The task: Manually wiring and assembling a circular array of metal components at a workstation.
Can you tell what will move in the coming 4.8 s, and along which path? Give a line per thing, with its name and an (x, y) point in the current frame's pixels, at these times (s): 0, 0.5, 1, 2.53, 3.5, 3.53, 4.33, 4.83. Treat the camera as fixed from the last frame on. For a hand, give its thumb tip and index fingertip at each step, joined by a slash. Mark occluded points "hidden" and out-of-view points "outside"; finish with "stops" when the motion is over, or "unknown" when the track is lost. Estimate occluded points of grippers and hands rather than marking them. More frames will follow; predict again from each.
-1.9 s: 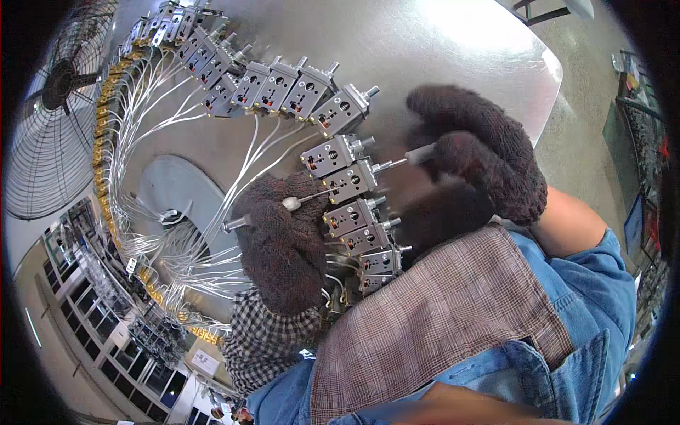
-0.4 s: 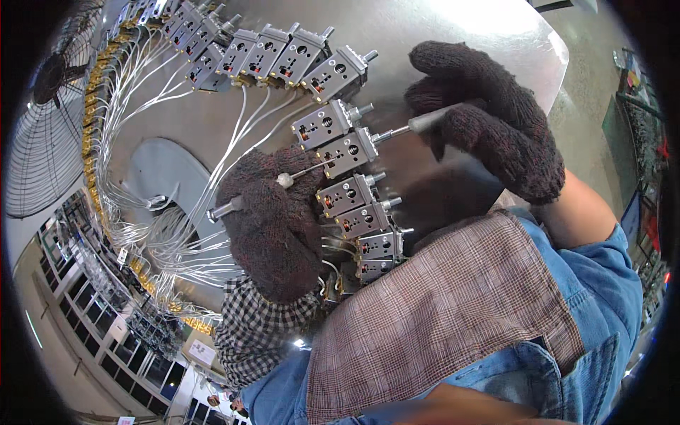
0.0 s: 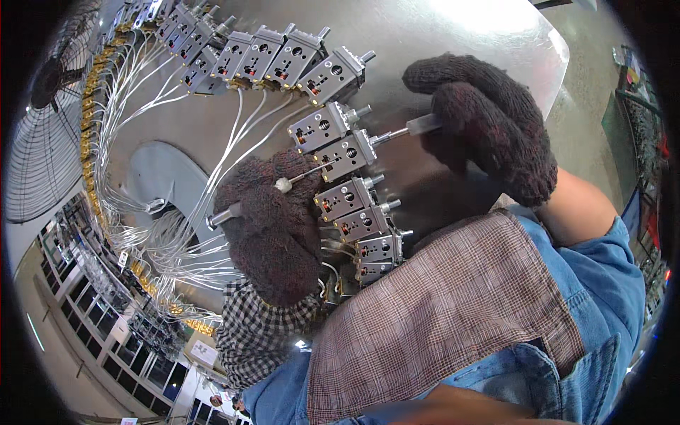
metal-handled screwdriver with white bead: (263, 193) (261, 194) (258, 194) (257, 194) (255, 189) (255, 189) (254, 199) (257, 226)
gray-handled screwdriver: (421, 124) (422, 125) (418, 123) (412, 120) (415, 121) (414, 120) (425, 121) (422, 168)
left hand: (308, 180)/(281, 161) (292, 185)/(279, 166) (265, 195)/(249, 161) (271, 185)/(270, 167) (301, 171)/(278, 162) (302, 170)/(277, 163) (244, 194)/(250, 174) (264, 219)/(275, 215)
right hand: (444, 124)/(425, 63) (463, 100)/(426, 69) (452, 99)/(416, 67) (436, 123)/(413, 68) (447, 89)/(417, 67) (445, 92)/(415, 69) (458, 96)/(423, 68) (433, 193)/(441, 158)

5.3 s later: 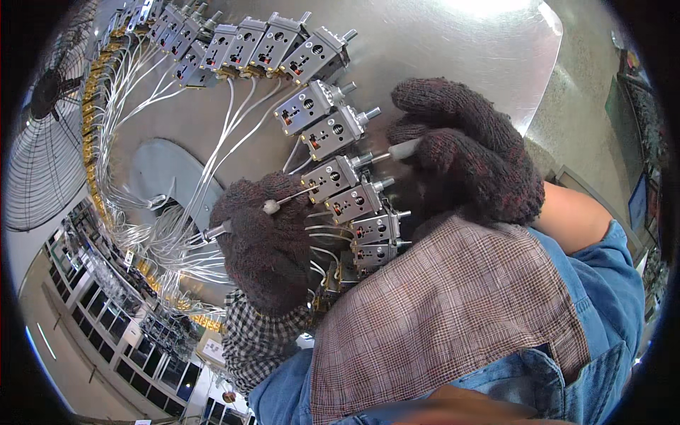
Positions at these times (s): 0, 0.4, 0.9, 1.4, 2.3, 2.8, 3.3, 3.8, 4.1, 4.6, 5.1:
left hand: (243, 202)/(263, 203) (254, 207)/(267, 205) (282, 201)/(275, 194) (241, 208)/(252, 201) (265, 203)/(269, 195) (254, 214)/(263, 210) (278, 205)/(273, 196) (254, 208)/(263, 199) (263, 208)/(267, 203) (248, 214)/(262, 204) (259, 213)/(275, 195)
right hand: (439, 147)/(404, 110) (426, 157)/(405, 113) (426, 151)/(399, 109) (434, 136)/(402, 111) (429, 158)/(399, 114) (424, 156)/(396, 121) (424, 148)/(396, 112) (427, 145)/(400, 106) (422, 162)/(401, 102) (431, 147)/(399, 102) (431, 147)/(399, 116)

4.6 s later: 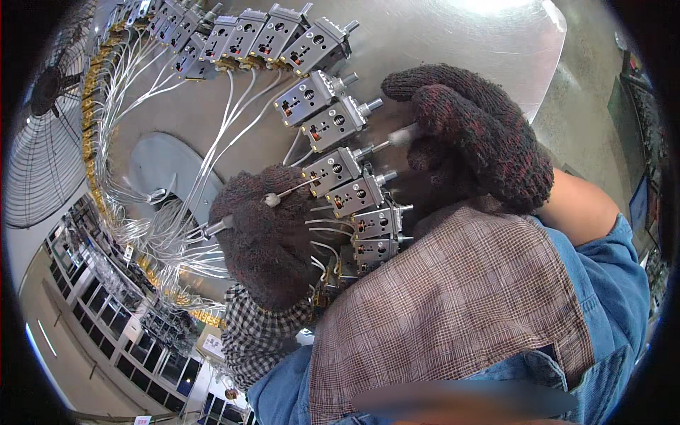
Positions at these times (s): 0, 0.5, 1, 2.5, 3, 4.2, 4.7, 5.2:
metal-handled screwdriver with white bead: (256, 208) (257, 210) (271, 230) (277, 227) (274, 223) (275, 228) (276, 227) (281, 229)
gray-handled screwdriver: (403, 135) (404, 138) (438, 162) (421, 168) (421, 165) (423, 170) stops
left hand: (246, 209)/(261, 199) (257, 208)/(274, 189) (275, 210)/(282, 204) (305, 217)/(292, 203) (295, 212)/(286, 204) (263, 217)/(277, 204) (269, 213)/(288, 210) (263, 225)/(282, 204)
right hand: (433, 141)/(401, 96) (433, 141)/(400, 109) (467, 149)/(441, 115) (445, 181)/(421, 133) (451, 146)/(420, 127) (450, 155)/(423, 125) (454, 150)/(425, 120) (458, 165)/(431, 120)

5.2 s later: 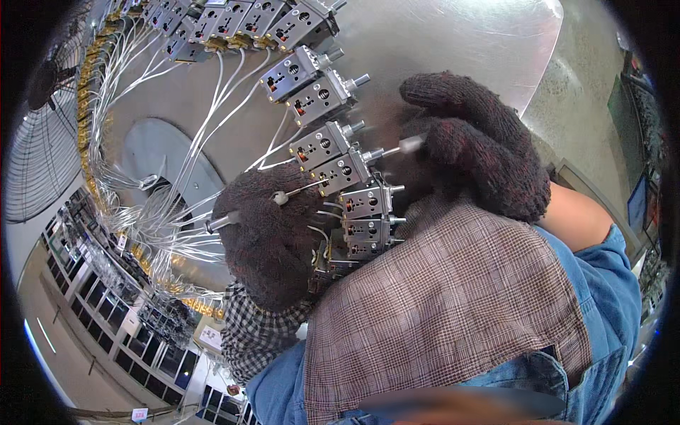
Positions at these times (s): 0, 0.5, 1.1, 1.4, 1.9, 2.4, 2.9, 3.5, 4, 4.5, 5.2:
metal-handled screwdriver with white bead: (263, 205) (259, 211) (259, 206) (265, 223) (280, 211) (292, 216) (286, 210) (289, 208) stops
gray-handled screwdriver: (411, 143) (409, 145) (411, 143) (443, 142) (449, 181) (443, 189) (438, 184) (438, 179) stops
metal thermostat with wire: (340, 172) (336, 173) (338, 171) (339, 142) stops
metal thermostat with wire: (367, 203) (367, 203) (367, 203) (367, 203) (372, 198) (376, 196) (371, 194) (373, 193) (369, 185) stops
left hand: (244, 200)/(265, 181) (302, 196)/(288, 189) (292, 194)/(287, 184) (294, 221)/(288, 208) (329, 198)/(312, 193) (330, 202)/(320, 201) (277, 208)/(293, 180) (316, 205)/(296, 173) (325, 199)/(313, 186) stops
right hand: (444, 138)/(416, 94) (435, 141)/(407, 107) (439, 130)/(410, 106) (470, 136)/(443, 104) (477, 175)/(458, 138) (459, 201)/(446, 173) (454, 196)/(450, 150) (449, 202)/(448, 164) (448, 197)/(442, 150) (447, 196)/(449, 166) (456, 187)/(447, 151)

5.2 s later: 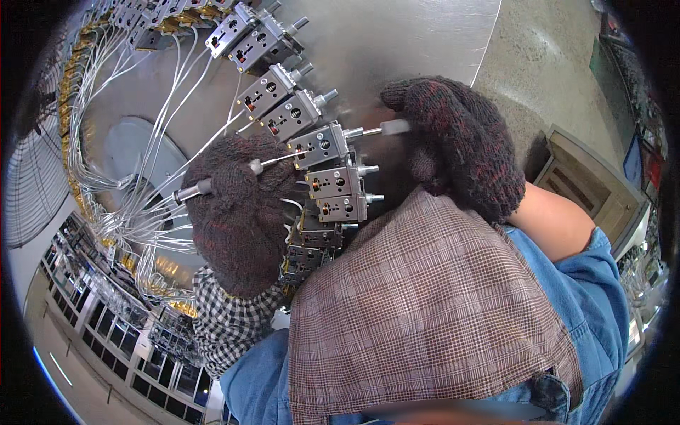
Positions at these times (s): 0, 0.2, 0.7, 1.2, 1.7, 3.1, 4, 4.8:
metal-handled screwdriver with white bead: (238, 174) (237, 172) (231, 168) (230, 167) (228, 162) (209, 145) (211, 121) (135, 237)
gray-handled screwdriver: (394, 126) (394, 124) (393, 122) (394, 120) (389, 114) (375, 102) (311, 161) (280, 88)
metal thermostat with wire: (319, 145) (318, 142) (315, 139) (315, 138) (310, 133) (295, 122) (300, 94) (287, 42)
left hand: (275, 169)/(263, 151) (279, 168)/(266, 153) (262, 160)/(253, 142) (271, 157)/(251, 141) (271, 157)/(256, 139) (252, 140)/(232, 120) (194, 115)/(218, 87) (132, 232)/(132, 199)
right hand: (417, 138)/(396, 98) (416, 140)/(393, 100) (413, 135)/(392, 97) (423, 106)/(399, 66) (410, 149)/(386, 87) (399, 91)/(378, 66) (339, 156)/(309, 126) (303, 80)/(282, 76)

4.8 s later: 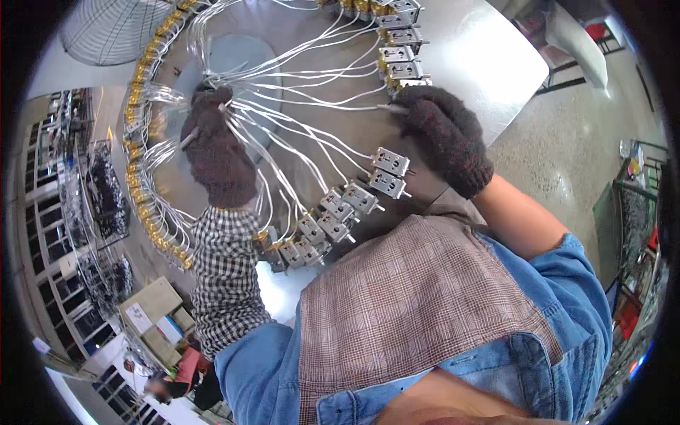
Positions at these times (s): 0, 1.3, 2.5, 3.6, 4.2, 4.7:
metal-handled screwdriver with white bead: (206, 122) (257, 19) (325, 21) (320, 30) (331, 14) (325, 24)
gray-handled screwdriver: (396, 108) outside (436, 5) hidden (429, 9) (425, 7)
metal thermostat with wire: (414, 85) outside outside stops
metal thermostat with wire: (391, 161) (391, 161) (381, 50) hidden (383, 42) (375, 49)
left hand: (215, 114)/(227, 96) (260, 9)/(262, 1) (357, 19)/(350, 22) (360, 33)/(364, 15) (338, 10)/(350, 11) (352, 26)/(348, 20)
right hand: (414, 113)/(400, 102) outside outside (443, 15)/outside (437, 3)/outside outside

